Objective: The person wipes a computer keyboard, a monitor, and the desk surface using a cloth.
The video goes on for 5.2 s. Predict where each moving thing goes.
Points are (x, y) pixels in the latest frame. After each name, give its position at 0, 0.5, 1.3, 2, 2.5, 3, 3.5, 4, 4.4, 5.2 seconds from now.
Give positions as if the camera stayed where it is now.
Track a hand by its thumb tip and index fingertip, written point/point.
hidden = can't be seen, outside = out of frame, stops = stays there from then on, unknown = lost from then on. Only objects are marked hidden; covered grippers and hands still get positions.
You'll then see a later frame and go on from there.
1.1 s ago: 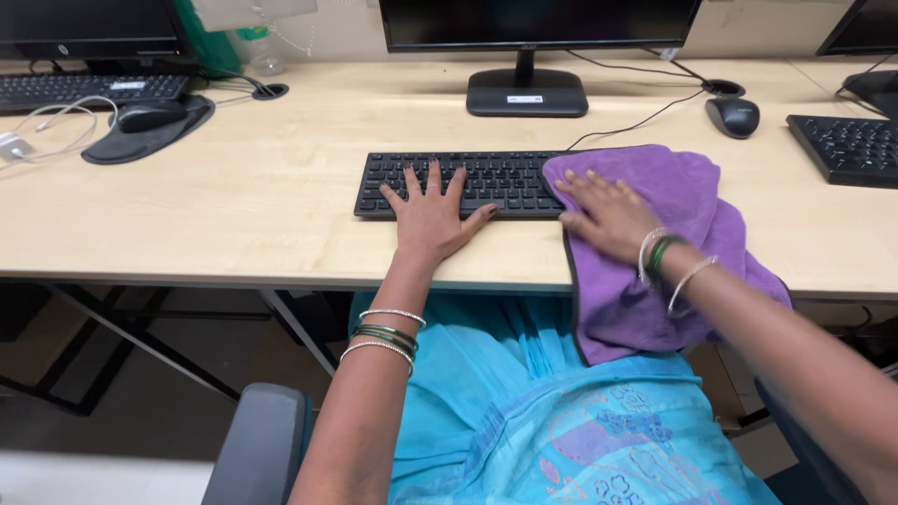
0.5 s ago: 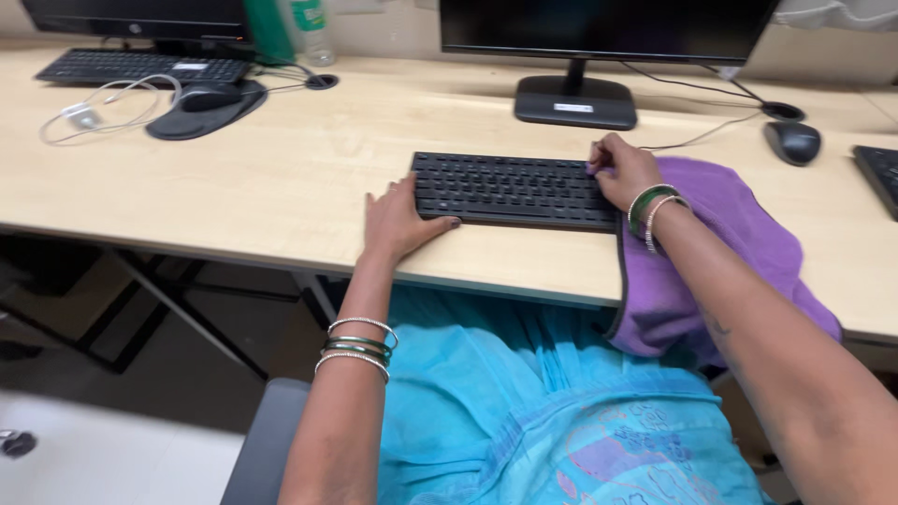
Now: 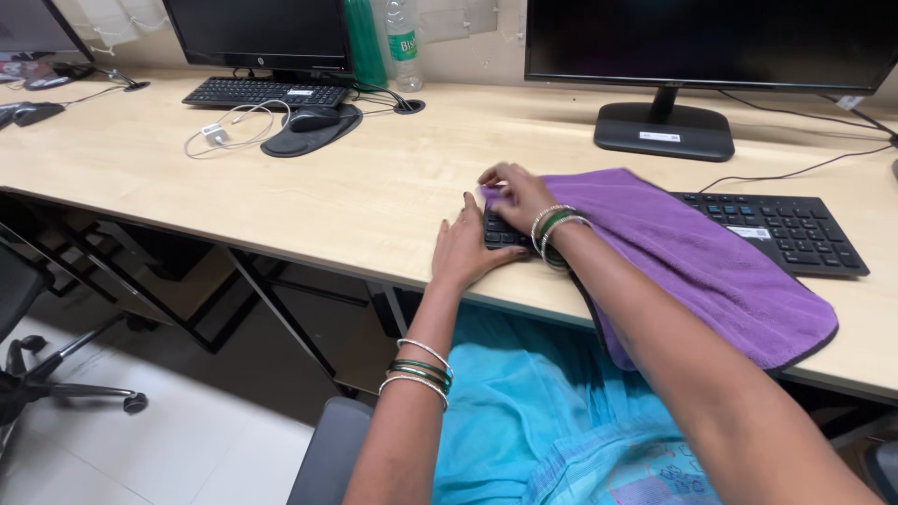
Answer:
purple and grey cleaning cloth: (671, 267) (683, 268) (887, 326) (872, 313) (844, 335) (833, 330) (853, 330) (707, 272) (683, 268) (660, 269)
left hand: (524, 257)/(464, 194) (529, 254)/(480, 198) (519, 225)/(482, 195) (570, 245)/(538, 201) (570, 250)/(539, 205) (572, 250)/(540, 207) (546, 261)/(506, 205) (517, 260)/(475, 209) (519, 259)/(472, 210) (512, 262)/(453, 196)
right hand: (498, 201)/(493, 184) (526, 238)/(518, 219) (812, 232)/(840, 214) (696, 193)/(685, 186) (727, 235)/(728, 231) (723, 228)/(725, 224) (682, 211)/(682, 203) (512, 198)/(513, 191) (507, 203)/(503, 198) (485, 236)/(477, 230)

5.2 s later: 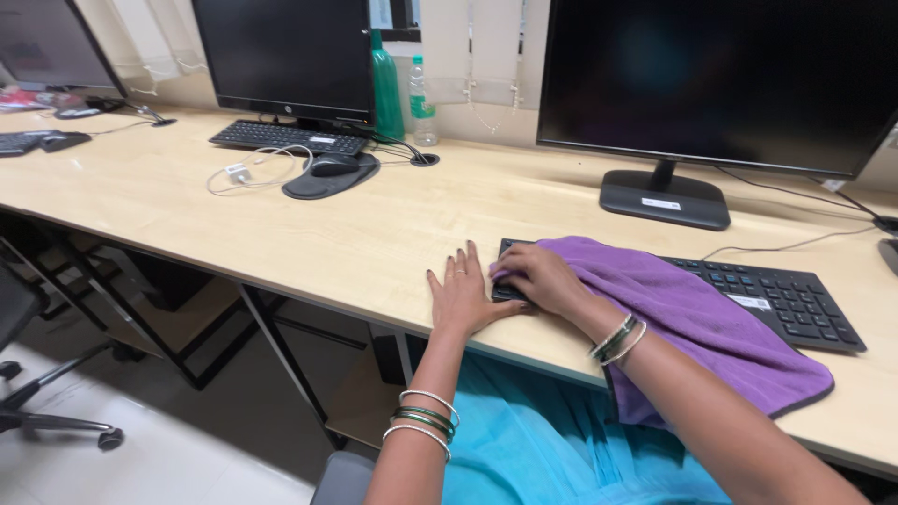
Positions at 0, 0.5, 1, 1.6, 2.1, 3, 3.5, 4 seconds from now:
purple and grey cleaning cloth: (676, 325) (708, 334) (742, 353) (752, 355) (736, 341) (775, 360) (753, 351) (786, 400)
left hand: (526, 311)/(469, 244) (532, 312)/(492, 257) (522, 309)/(490, 259) (590, 293)/(569, 262) (673, 323)/(644, 270) (684, 321)/(666, 273) (709, 340)/(700, 296) (711, 342)/(700, 297)
right hand: (501, 285)/(493, 279) (551, 247)/(538, 246) (715, 269)/(694, 264) (799, 313)/(797, 304) (713, 258)/(712, 246) (837, 323)/(850, 317) (731, 265)/(733, 263) (790, 384)/(772, 373)

